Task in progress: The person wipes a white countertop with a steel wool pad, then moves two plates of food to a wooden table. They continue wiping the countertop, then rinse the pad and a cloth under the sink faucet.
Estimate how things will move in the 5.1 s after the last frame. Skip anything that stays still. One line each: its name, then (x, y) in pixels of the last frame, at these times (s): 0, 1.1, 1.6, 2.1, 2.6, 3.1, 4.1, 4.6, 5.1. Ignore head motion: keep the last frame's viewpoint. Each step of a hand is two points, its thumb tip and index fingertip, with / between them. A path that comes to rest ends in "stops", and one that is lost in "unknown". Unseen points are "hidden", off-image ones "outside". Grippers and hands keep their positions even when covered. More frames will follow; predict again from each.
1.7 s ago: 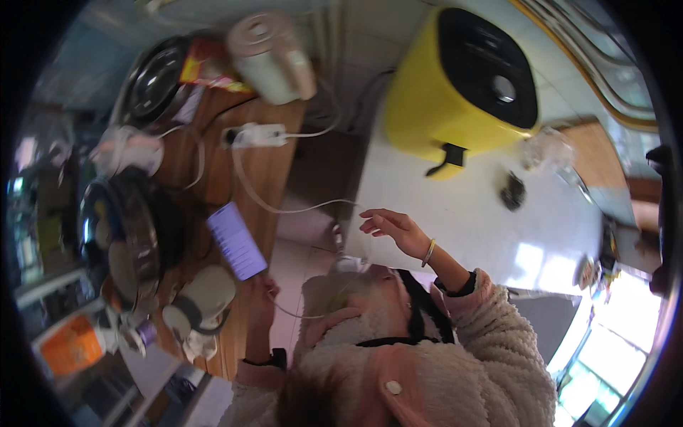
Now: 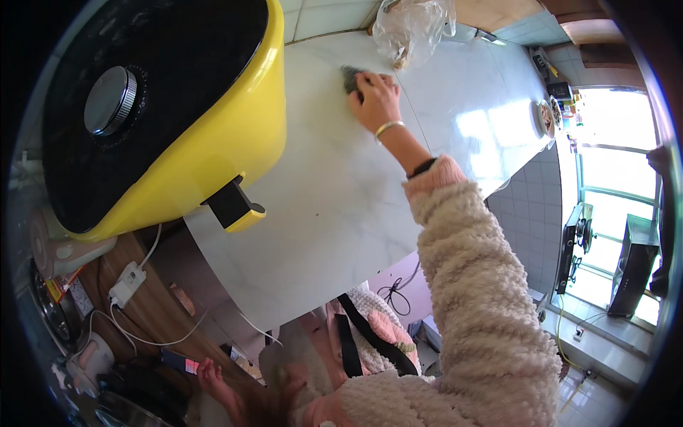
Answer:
steel wool pad: (353, 81) (314, 57) (317, 53) (342, 40) (332, 198) (310, 225) (293, 202) (219, 229) (205, 272)
left hand: (207, 365)/(206, 360) (235, 365)/(235, 361) (241, 370)/(241, 367) (248, 361)/(249, 358) (239, 344)/(238, 340) (192, 361)/(184, 362) (174, 342)/(161, 362) stops
right hand: (362, 99)/(365, 85) (317, 74)/(322, 58) (329, 64)/(331, 52) (332, 55)/(337, 44) (349, 194)/(332, 182) (341, 217)/(320, 197) (314, 204)/(306, 177) (251, 218)/(246, 189) (248, 252)/(232, 229)

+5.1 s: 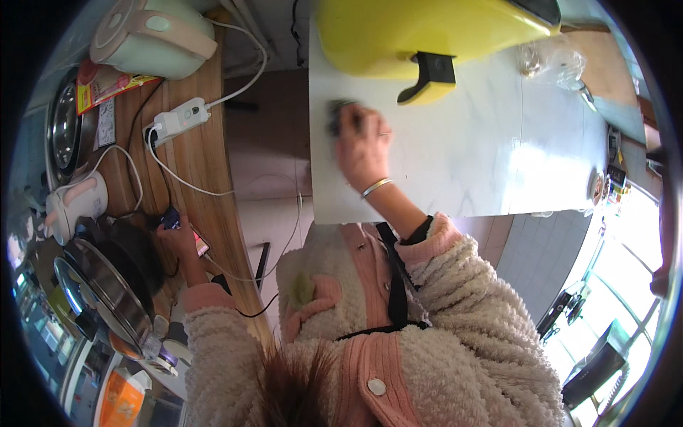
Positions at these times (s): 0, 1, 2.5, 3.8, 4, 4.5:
steel wool pad: (343, 117) (433, 126) stops
left hand: (183, 213)/(162, 225) (185, 214)/(160, 225) (186, 210)/(169, 223) (195, 223)/(170, 225) (189, 218)/(171, 224) (182, 210)/(164, 225)
right hand: (349, 140)/(350, 109) (429, 142)/(431, 115) (440, 137)/(444, 112) (436, 138)/(442, 113) stops

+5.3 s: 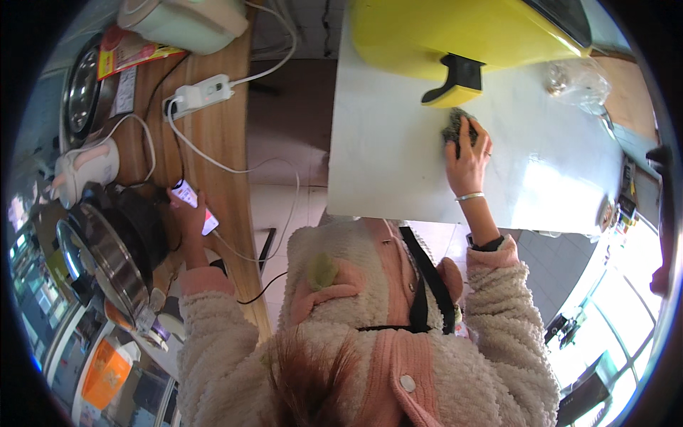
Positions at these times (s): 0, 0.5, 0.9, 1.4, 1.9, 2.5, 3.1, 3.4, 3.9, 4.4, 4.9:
steel wool pad: (458, 128) (411, 113) (530, 196) (521, 207) (530, 167) (544, 130) (524, 104) (586, 171) (502, 68) (581, 194) (523, 192)
clear plastic bag with food: (576, 83) (576, 83) (576, 83) (576, 83) (576, 83) (576, 83) (576, 83) (578, 77) (588, 61) (532, 41) (539, 42)
left hand: (200, 192)/(167, 187) (198, 195)/(165, 190) (189, 180)/(181, 168) (269, 141)/(273, 132) (333, 166)/(341, 164) (344, 163)/(350, 162) (552, 108)/(538, 59) (563, 53)/(544, 42) (575, 19)/(558, 3) (517, 18)/(495, 5) (516, 119)/(518, 105)
right hand: (453, 143)/(464, 120) (407, 133)/(414, 116) (514, 196)/(525, 188) (504, 212)/(516, 199) (516, 175)/(520, 169) (534, 136)/(536, 134) (521, 118)/(526, 106) (582, 167)/(584, 167) (505, 80)/(503, 71) (575, 193)/(577, 191) (519, 205)/(527, 195)

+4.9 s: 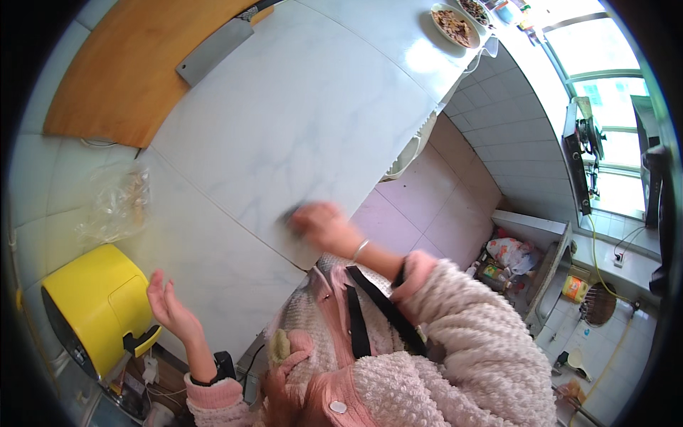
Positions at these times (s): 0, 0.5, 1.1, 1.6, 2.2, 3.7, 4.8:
steel wool pad: (297, 219) (371, 114) (291, 61) (286, 33) (331, 15) (345, 17) outside
left hand: (164, 285)/(156, 274) (206, 259)/(208, 254) (276, 201)/(277, 196) (290, 191)/(289, 185) (306, 200)/(306, 195) (295, 215)/(294, 210) (297, 213)/(297, 211)
right hand: (313, 227)/(302, 215) (385, 123)/(379, 109) (307, 68)/(298, 61) (300, 35)/(293, 31) (341, 16)/(335, 14) (346, 25)/(340, 13) outside

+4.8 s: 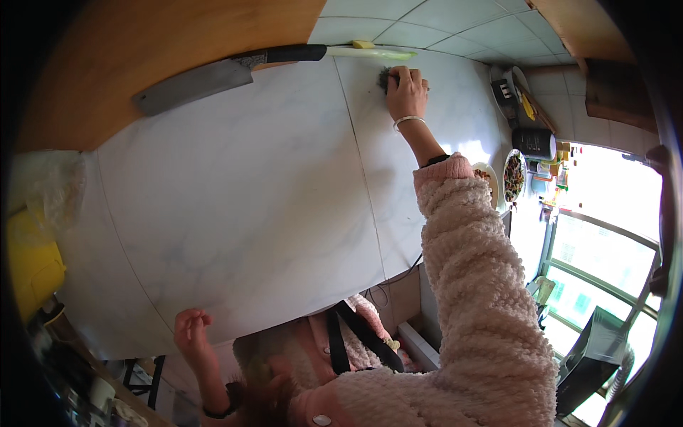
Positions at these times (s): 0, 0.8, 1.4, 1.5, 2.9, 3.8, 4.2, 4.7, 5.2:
steel wool pad: (390, 79) (388, 84) (387, 97) (387, 94) (386, 87) (385, 97) (410, 97) (386, 100) (399, 99)
left hand: (195, 316)/(196, 313) (189, 319)/(190, 317) (189, 323)/(191, 321) (189, 323)/(191, 321) (193, 326)/(195, 324) (192, 329)/(193, 326) (193, 335)/(193, 332) (192, 330)/(191, 326) (194, 328)/(193, 323)
right hand: (390, 84)/(388, 78) (381, 90)/(383, 88) (384, 93)/(384, 89) (385, 93)/(384, 89) (387, 91)/(384, 89) (385, 90)/(388, 90) (408, 88)/(411, 88) (385, 98)/(390, 99) (383, 94)/(394, 82)

